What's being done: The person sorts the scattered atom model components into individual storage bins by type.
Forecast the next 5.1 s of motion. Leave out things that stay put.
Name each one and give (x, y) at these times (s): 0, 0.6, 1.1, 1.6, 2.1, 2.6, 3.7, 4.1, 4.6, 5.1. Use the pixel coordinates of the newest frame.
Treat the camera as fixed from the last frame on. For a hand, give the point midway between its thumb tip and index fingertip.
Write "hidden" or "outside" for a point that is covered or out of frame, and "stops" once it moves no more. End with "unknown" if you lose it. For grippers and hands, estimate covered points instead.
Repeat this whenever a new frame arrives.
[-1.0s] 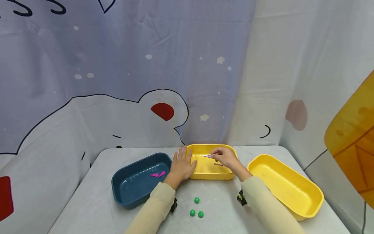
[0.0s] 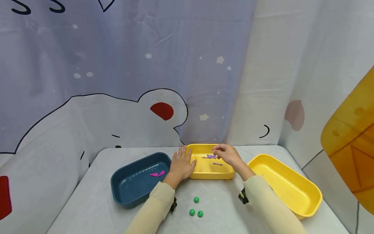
right hand: (211, 150) (224, 152) (236, 158) (253, 164) (270, 174) (284, 180) (294, 190) stops

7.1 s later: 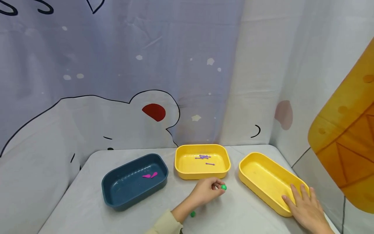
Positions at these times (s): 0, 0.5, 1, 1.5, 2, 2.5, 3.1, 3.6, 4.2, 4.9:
green atom ball: (224, 187) (239, 182) (248, 173) (257, 166) (259, 165) (266, 170) stops
left hand: (222, 187) (237, 183) (245, 175) (253, 167) (253, 164) (250, 163) (240, 169) (223, 180) (197, 189) (188, 198)

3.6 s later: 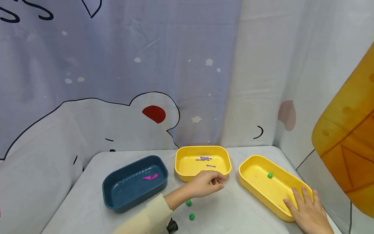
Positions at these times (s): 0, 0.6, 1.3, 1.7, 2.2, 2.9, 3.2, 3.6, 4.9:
green atom ball: (189, 203) (189, 203) (189, 203) (188, 202) (190, 198) (208, 188) (217, 185) (232, 178) (256, 165)
left hand: (222, 183) (196, 191) (188, 200) (189, 202) (191, 199) (208, 189) (217, 185) (232, 179) (253, 166)

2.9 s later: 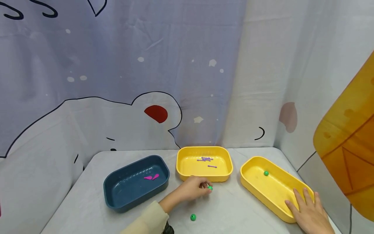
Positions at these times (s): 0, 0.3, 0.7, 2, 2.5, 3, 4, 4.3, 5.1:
green atom ball: (210, 188) (220, 185) (235, 179) (260, 165) (277, 180) stops
left hand: (210, 189) (219, 186) (234, 179) (255, 166) (254, 168) (254, 176) (228, 198) (217, 201) (196, 212)
right hand: (288, 194) (287, 194) (287, 194) (287, 193) (287, 193) (287, 194) (287, 195) (287, 195) (283, 201)

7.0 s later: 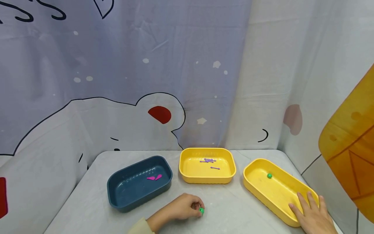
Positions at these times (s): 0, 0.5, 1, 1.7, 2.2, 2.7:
green atom ball: (202, 210) (212, 204) (223, 198) (239, 184) (249, 174) (255, 170)
left hand: (200, 212) (210, 205) (220, 199) (237, 185) (247, 176) (251, 171)

